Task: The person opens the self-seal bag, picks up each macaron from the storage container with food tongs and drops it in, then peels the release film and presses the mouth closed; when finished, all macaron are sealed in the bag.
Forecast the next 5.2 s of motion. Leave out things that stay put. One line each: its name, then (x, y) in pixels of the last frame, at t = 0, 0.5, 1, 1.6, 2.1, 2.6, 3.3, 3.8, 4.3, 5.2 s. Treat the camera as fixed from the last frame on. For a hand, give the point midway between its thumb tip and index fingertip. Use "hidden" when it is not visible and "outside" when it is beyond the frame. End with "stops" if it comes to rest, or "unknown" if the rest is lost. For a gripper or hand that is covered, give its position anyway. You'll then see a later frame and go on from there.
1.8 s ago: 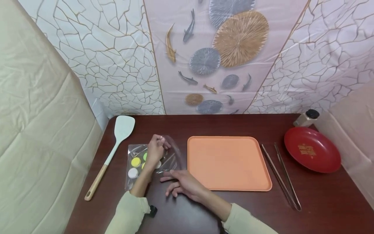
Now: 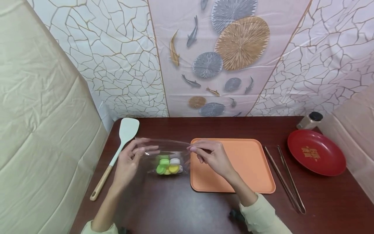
thin clear release film strip: hidden hidden hidden hidden hidden hidden (163, 142) (190, 137) (218, 135) (267, 177)
right hand: (194, 149) (194, 149) (180, 139) (154, 146) (154, 144) (155, 144) (175, 138) (210, 134) (241, 134) (278, 167)

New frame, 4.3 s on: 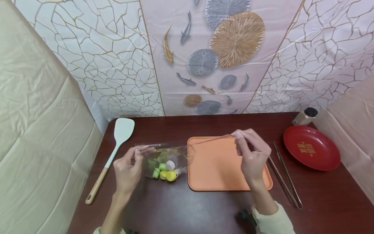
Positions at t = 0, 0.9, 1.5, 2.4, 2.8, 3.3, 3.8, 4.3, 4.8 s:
thin clear release film strip: (213, 139) (264, 177) (278, 187) stops
right hand: (237, 133) (275, 164) (286, 165) (264, 139) (193, 144) (182, 146) (185, 150) (185, 155) (159, 152)

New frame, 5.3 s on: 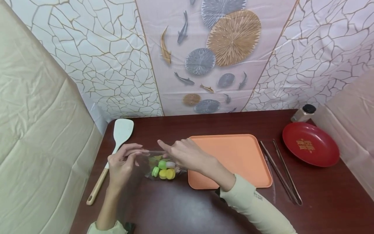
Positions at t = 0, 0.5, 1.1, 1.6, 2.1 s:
clear self-seal bag of macarons: (164, 166) (164, 166) (161, 193) (163, 176) (164, 167)
left hand: (145, 148) (144, 151) (143, 165) (151, 150) (153, 143)
right hand: (167, 149) (188, 151) (188, 170) (185, 149) (187, 142)

